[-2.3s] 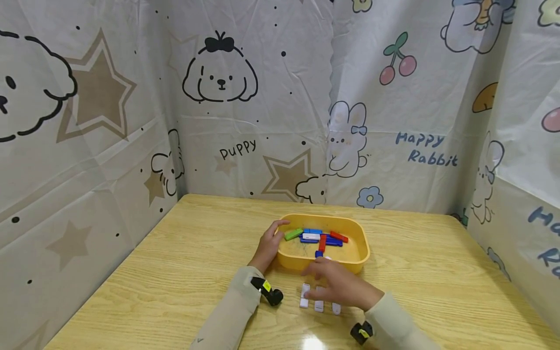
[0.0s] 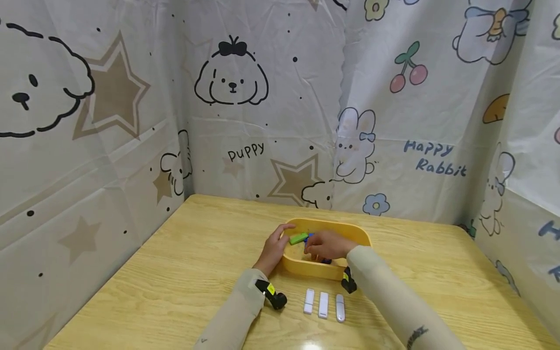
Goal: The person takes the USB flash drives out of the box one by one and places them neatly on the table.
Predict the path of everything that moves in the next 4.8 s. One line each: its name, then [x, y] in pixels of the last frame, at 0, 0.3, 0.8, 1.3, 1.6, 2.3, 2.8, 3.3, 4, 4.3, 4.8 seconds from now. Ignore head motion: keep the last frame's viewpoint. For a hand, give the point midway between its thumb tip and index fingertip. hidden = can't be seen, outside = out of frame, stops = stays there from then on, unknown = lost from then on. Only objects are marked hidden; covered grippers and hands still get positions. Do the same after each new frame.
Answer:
white USB flash drive: hidden hidden [313, 241] [316, 244] [317, 242] [321, 238] [326, 230] [340, 227] [347, 230] [351, 230] [356, 248]
right hand: [299, 248] [289, 253] [303, 239] [310, 245] [313, 247] [313, 238] [315, 228] [328, 225] [335, 228] [341, 228] [344, 245]

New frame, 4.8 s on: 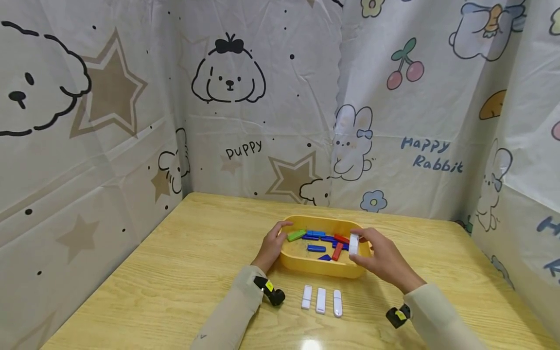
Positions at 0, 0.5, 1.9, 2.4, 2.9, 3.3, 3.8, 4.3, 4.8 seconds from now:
white USB flash drive: [353, 244] [356, 274] [352, 302] stops
right hand: [342, 241] [342, 271] [339, 299] stops

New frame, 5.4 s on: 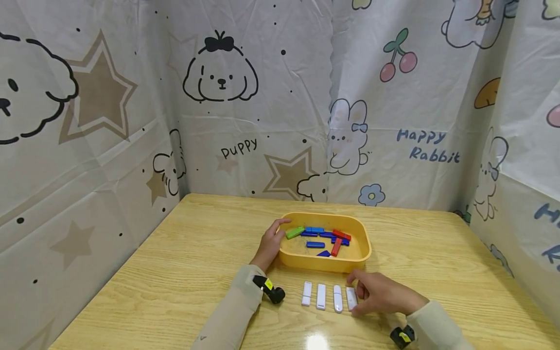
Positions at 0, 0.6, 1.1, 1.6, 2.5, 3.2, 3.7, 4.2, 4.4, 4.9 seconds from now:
right hand: [340, 293] [340, 280] [336, 252] [330, 248] [325, 247] stops

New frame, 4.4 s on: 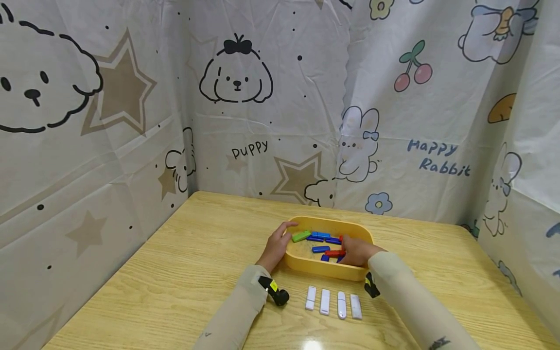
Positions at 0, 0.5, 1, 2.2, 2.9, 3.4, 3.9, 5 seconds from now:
white capped USB flash drive: [334, 261] [335, 260] [335, 260] [347, 249] [352, 237] [354, 240] [356, 246] [368, 283]
right hand: [329, 251] [328, 253] [329, 252] [335, 243] [340, 235] [343, 238] [344, 243] [355, 277]

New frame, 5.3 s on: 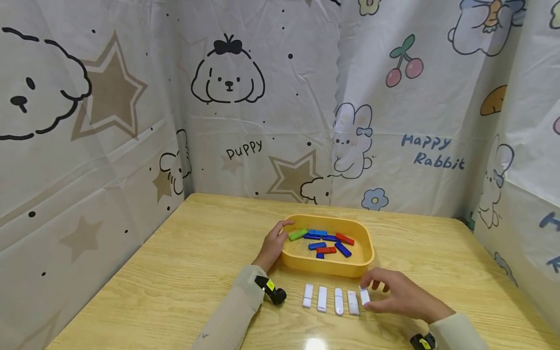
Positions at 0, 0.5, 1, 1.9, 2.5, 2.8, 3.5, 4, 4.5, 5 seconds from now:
right hand: [354, 290] [355, 296] [355, 300] [354, 299] [354, 294] [354, 271] [337, 242] [335, 245] stops

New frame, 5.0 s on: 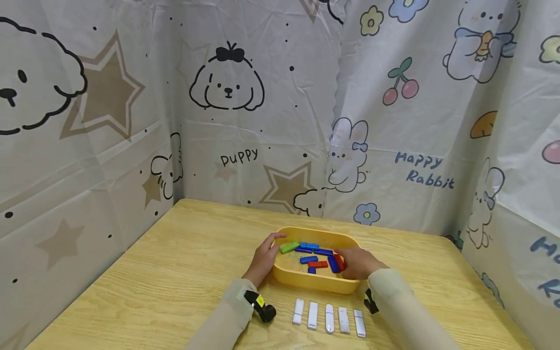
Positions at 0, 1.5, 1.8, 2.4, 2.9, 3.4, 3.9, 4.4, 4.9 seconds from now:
red USB flash drive: [339, 261] [337, 257] [337, 255] [327, 262] [296, 291] [287, 306] stops
right hand: [326, 261] [327, 258] [328, 254] [318, 262] [288, 289] [279, 304] stops

